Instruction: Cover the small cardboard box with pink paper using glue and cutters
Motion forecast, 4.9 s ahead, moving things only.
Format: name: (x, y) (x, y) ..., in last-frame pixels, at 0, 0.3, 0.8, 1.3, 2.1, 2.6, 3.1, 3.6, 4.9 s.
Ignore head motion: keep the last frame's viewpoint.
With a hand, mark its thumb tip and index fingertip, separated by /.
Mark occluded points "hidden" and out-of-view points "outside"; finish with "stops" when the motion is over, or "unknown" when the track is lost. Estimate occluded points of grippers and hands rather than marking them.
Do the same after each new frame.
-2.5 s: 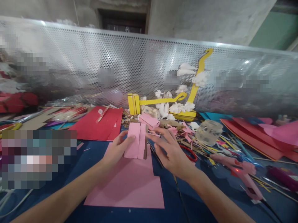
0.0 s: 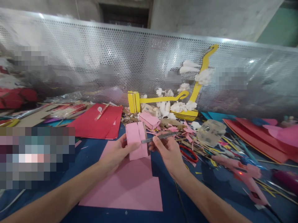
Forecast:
small cardboard box covered in pink paper: (137, 141) (138, 141) (140, 145) (140, 145) (140, 146) (140, 146) (140, 146) (141, 150) (141, 151)
thin metal cutter blade: (160, 137) (160, 138) (160, 135) (161, 135) (161, 136) (161, 135) (163, 133) (164, 133) (168, 138)
right hand: (154, 136)/(156, 138) (153, 136)/(155, 139) (157, 133)/(157, 135) (157, 134)/(158, 134) (156, 134)/(157, 136) (156, 134)/(157, 136) (158, 132)/(159, 133) (160, 131)/(161, 133) (160, 134)/(164, 140)

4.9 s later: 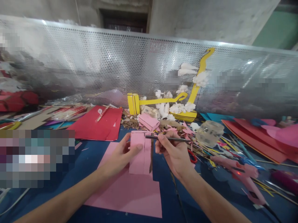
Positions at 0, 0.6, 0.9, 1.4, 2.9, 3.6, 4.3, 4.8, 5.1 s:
small cardboard box covered in pink paper: (141, 152) (141, 154) (140, 153) (140, 153) (139, 152) (135, 144) (134, 140) (138, 145) (139, 147)
thin metal cutter blade: (166, 139) (166, 139) (166, 139) (166, 140) (160, 142) (157, 147) (155, 158) stops
left hand: (143, 143)/(141, 136) (143, 143)/(142, 137) (142, 144)/(142, 137) (142, 142)/(141, 134) (142, 141)/(142, 136) (134, 136)/(134, 135) (140, 144)/(133, 132) (144, 151)/(140, 136) (145, 148)/(143, 138)
right hand: (159, 135)/(163, 141) (158, 135)/(157, 137) (157, 136)/(156, 137) (158, 136)/(156, 139) (153, 139)/(152, 143) (149, 144)/(149, 151) (151, 142)/(158, 145) (144, 151)/(143, 141) (145, 147)/(145, 147)

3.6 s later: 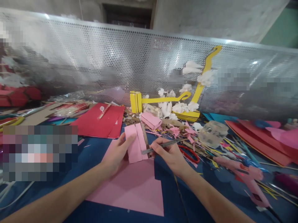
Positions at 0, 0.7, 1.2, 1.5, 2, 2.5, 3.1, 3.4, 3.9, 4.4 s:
small cardboard box covered in pink paper: (137, 142) (136, 138) (141, 144) (141, 145) (143, 149) (146, 149) (143, 147) (135, 137) (128, 131) (130, 136)
thin metal cutter blade: (161, 146) (160, 155) stops
scissors with red and yellow handles: (185, 154) (185, 154) (185, 154) (185, 154) (185, 154) (185, 154) (185, 154) (185, 154) (181, 150) (181, 148)
left hand: (136, 134)/(136, 133) (142, 143)/(135, 130) (146, 150)/(142, 135) (148, 147)/(145, 137) (148, 154)/(146, 137) (152, 170)/(144, 134) (148, 155)/(144, 137) (141, 138)/(138, 133) (132, 127)/(130, 129) (135, 136)/(129, 124)
right hand: (151, 143)/(151, 150) (154, 141)/(160, 144) (147, 150)/(146, 139) (148, 146)/(148, 146) (147, 150)/(150, 130) (156, 137)/(156, 138) (160, 134)/(154, 136) (172, 140)/(177, 143) (184, 156)/(186, 152) (178, 153)/(180, 145)

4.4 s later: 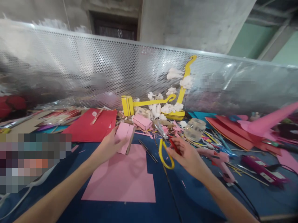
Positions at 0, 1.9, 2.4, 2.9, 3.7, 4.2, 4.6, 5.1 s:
small cardboard box covered in pink paper: (124, 138) (123, 139) (123, 139) (123, 139) (123, 139) (126, 134) (129, 137) (135, 141)
scissors with red and yellow handles: (166, 142) (176, 135) (175, 136) (175, 137) (185, 128) (186, 121) (183, 122) (191, 124)
left hand: (129, 137)/(123, 127) (131, 104)/(130, 100) (194, 163)/(191, 162) (166, 120)/(165, 123) (128, 122)/(119, 127) (128, 131)/(123, 123) (151, 137)/(148, 137) (170, 140)/(170, 148)
right hand: (166, 148)/(168, 142) (164, 138)/(168, 133) unknown

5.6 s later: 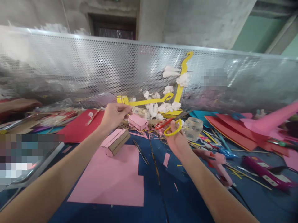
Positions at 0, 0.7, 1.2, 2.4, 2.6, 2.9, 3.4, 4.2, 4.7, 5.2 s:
scissors with red and yellow handles: (172, 123) (172, 120) (167, 123) (178, 118) (179, 118) (178, 119) (178, 119) (185, 117) (181, 119) (151, 133)
left hand: (131, 108)/(133, 113) (154, 117)/(157, 117) (156, 121)/(158, 122) (141, 119)/(145, 120) (141, 120)/(143, 122) (134, 119)/(137, 119) (135, 119)/(135, 117) (132, 109)/(132, 105) (126, 117)/(117, 122) (122, 143)/(118, 130)
right hand: (170, 121)/(169, 123) (171, 122)/(167, 117) (164, 125)/(162, 120) (182, 118)/(172, 116) (183, 118)/(172, 115) (181, 118)/(171, 116) (180, 118)/(171, 116) (180, 118)/(176, 114) (171, 122)/(171, 120) (148, 142)/(151, 131)

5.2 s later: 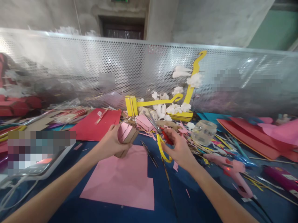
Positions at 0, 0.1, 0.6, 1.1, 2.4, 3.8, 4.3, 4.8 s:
small cardboard box covered in pink paper: (126, 139) (125, 139) (119, 140) (123, 140) (117, 145) (110, 150) stops
scissors with red and yellow handles: (161, 135) (158, 137) (154, 145) (155, 147) (156, 141) (157, 143) (158, 140) (158, 140)
left hand: (131, 143)/(126, 130) (132, 144)/(124, 128) (132, 144)/(128, 133) (133, 148)/(130, 136) (122, 134)/(119, 122) (128, 136)/(128, 140) (112, 126)/(115, 129) (115, 134)/(111, 139)
right hand: (158, 143)/(161, 132) (157, 146)/(159, 135) (155, 154)/(154, 140) (157, 157)/(156, 142) (161, 144)/(160, 136) (157, 147)/(162, 136) stops

